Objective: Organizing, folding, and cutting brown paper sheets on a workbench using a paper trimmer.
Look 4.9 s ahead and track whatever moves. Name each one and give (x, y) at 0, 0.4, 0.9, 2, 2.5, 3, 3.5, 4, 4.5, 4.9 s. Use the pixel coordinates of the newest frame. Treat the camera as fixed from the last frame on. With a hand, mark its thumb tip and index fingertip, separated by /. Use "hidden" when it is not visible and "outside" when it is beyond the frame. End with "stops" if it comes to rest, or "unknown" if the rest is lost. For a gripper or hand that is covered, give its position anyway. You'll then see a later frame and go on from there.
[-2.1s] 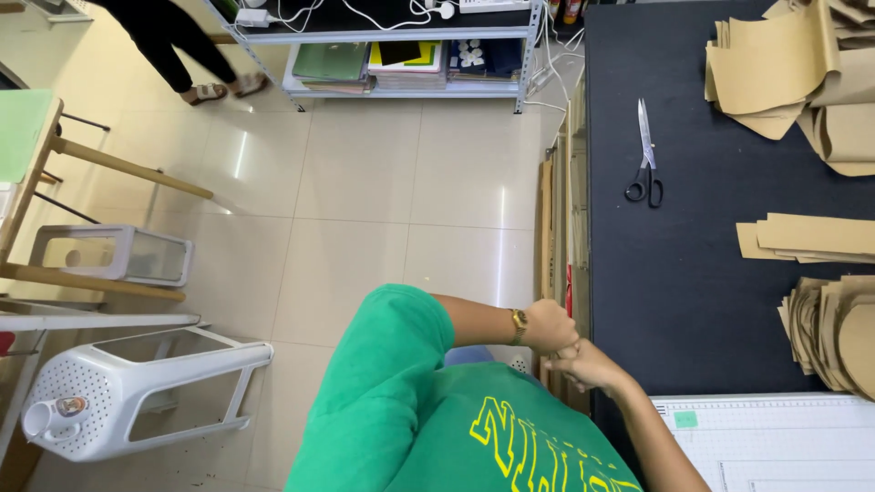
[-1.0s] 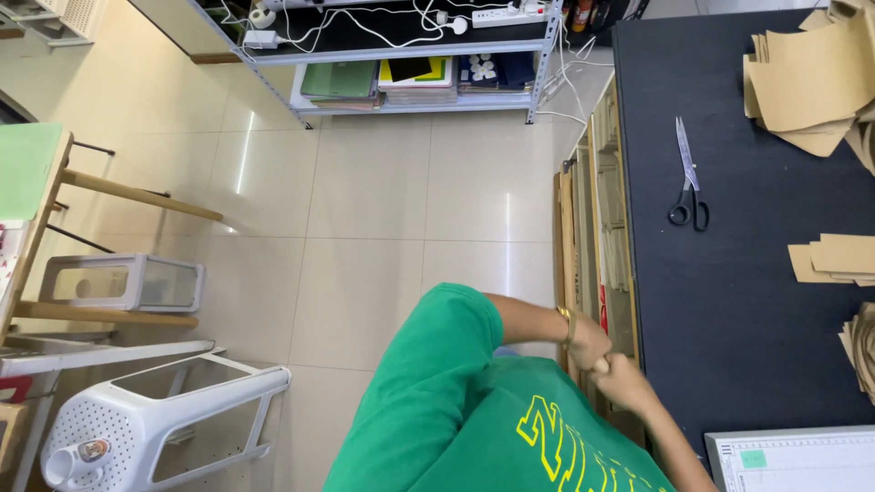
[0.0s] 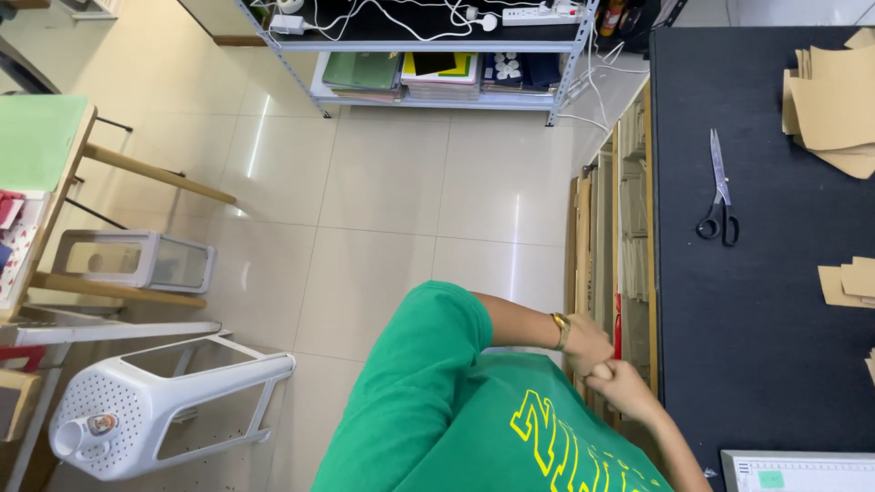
long brown paper strip: hidden (556, 346) (622, 347) (743, 383) outside outside outside outside outside outside
left hand: (588, 372)/(581, 366) (573, 377)/(559, 371) (614, 359)/(625, 334) (571, 248)/(608, 267) (680, 320)/(677, 308) (790, 304)/(783, 300) (863, 374)/outside outside (868, 448)/outside outside
right hand: (585, 379)/(590, 381) (571, 367)/(590, 368) (593, 365)/(628, 345) (821, 488)/(840, 467) outside outside outside outside outside outside

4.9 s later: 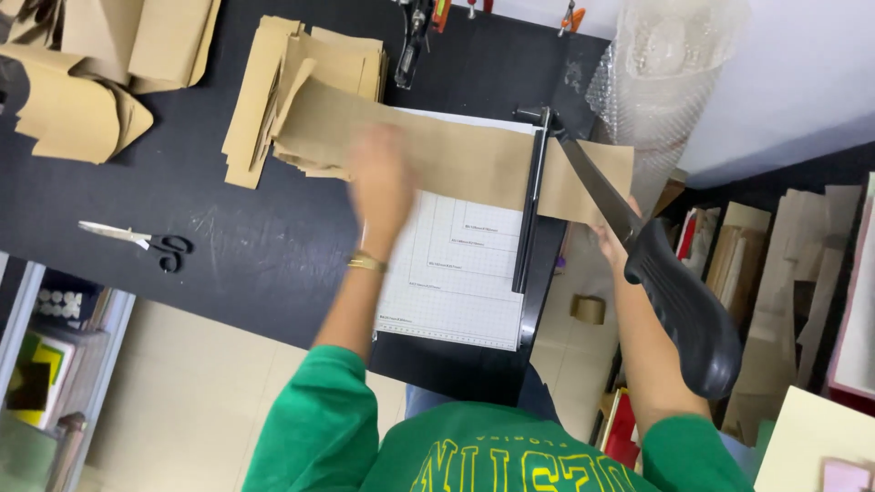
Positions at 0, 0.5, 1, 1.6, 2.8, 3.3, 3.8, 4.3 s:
long brown paper strip: (454, 157) (469, 163) (473, 166) (447, 161) (447, 161) (460, 179) (489, 197) (508, 185)
paper trimmer blade arm with black handle: (686, 312) (686, 312) (637, 395) (528, 405) (666, 339) (683, 338) (708, 336) (656, 371)
square brown paper piece: hidden hidden hidden (598, 194) (303, 266) stops
left hand: (396, 160)/(393, 128) (502, 200)/(527, 159) (501, 193)/(527, 155) (581, 172)/(594, 138) (256, 265)/(261, 248) (473, 232)/(459, 196) (482, 214)/(491, 191) (505, 201)/(502, 172)
right hand: (600, 192)/(622, 185) (697, 179)/(703, 169) (597, 403)/(624, 334) (510, 424)/(522, 379) (680, 338)/(644, 347) unknown

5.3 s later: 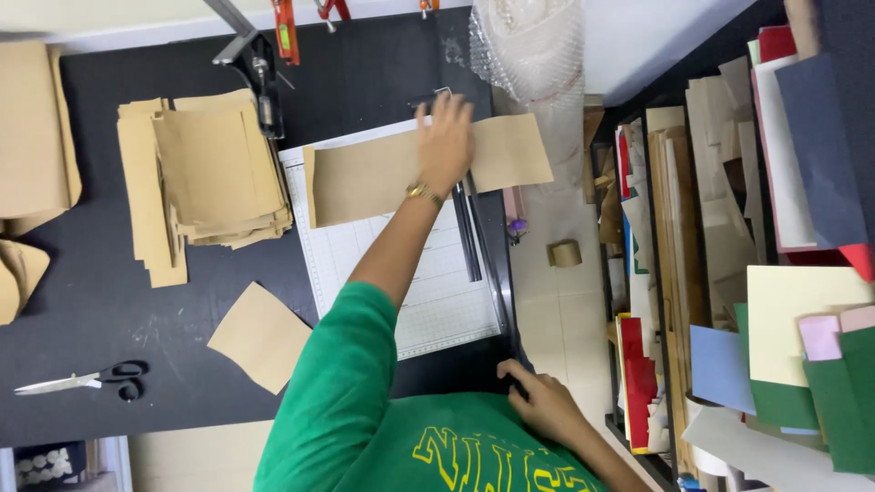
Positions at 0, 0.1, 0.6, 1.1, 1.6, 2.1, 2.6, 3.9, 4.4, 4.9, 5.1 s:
long brown paper strip: (376, 178) (376, 178) (376, 178) (376, 178) (376, 178) (385, 164) (473, 153) (419, 150) (419, 150) (427, 155) (368, 196)
paper trimmer blade arm with black handle: (521, 380) (520, 378) (529, 367) (574, 361) (600, 307) (588, 299) (625, 197) (520, 353) (525, 351) (572, 322) (598, 304)
square brown paper piece: (510, 152) (508, 156) (506, 157) (324, 236) (275, 330) stops
square brown paper piece: hidden hidden hidden hidden hidden hidden hidden (512, 143) (436, 138) (405, 176) (352, 222)
left hand: (466, 132)/(467, 107) (502, 137)/(495, 106) (512, 134)/(516, 117) (307, 246)/(292, 226) (261, 345)/(236, 355) (393, 185)/(367, 159) (431, 188)/(438, 153) (514, 128)/(502, 101) (419, 124)/(411, 130) (379, 177)/(375, 188) (332, 237)/(333, 243)
right hand: (513, 393)/(499, 377) (510, 390)/(497, 376) (507, 383)/(496, 368) (565, 339)/(544, 346) (593, 264)/(564, 286) (577, 253)/(555, 277) (599, 139)/(564, 203) (506, 369)/(498, 362) (511, 372)/(502, 366) (592, 282)/(537, 286) (627, 309)/(600, 233)

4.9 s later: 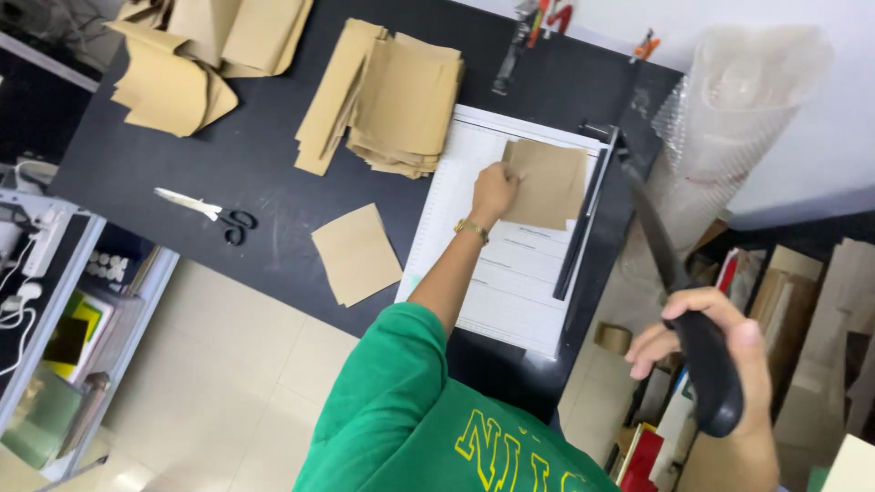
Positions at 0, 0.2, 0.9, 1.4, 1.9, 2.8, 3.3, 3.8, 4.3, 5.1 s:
long brown paper strip: (567, 178) (505, 184) hidden hidden hidden hidden hidden hidden hidden hidden
paper trimmer blade arm with black handle: (704, 362) (688, 377) (529, 274) stops
square brown paper piece: (541, 184) (482, 197) (407, 273) (388, 267) (398, 264) (473, 270) (394, 294) (397, 303) (398, 296) (360, 303)
left hand: (519, 174)/(509, 181) (460, 201)/(454, 208) (373, 293)/(379, 283) (364, 296)/(345, 278) (371, 295)/(348, 272) (337, 255)/(339, 236) (336, 289)/(345, 269) (361, 290)/(349, 254) (374, 299)/(359, 271) (369, 318)/(369, 287)
right hand: (755, 333)/(672, 320) (766, 378)/(763, 303) (451, 285)/(455, 273) (433, 267)/(444, 265) (406, 283)/(418, 269) (492, 280)/(503, 261) (448, 283)/(445, 263) (433, 291)/(432, 281) (422, 297)/(424, 273) (386, 336)/(371, 305)

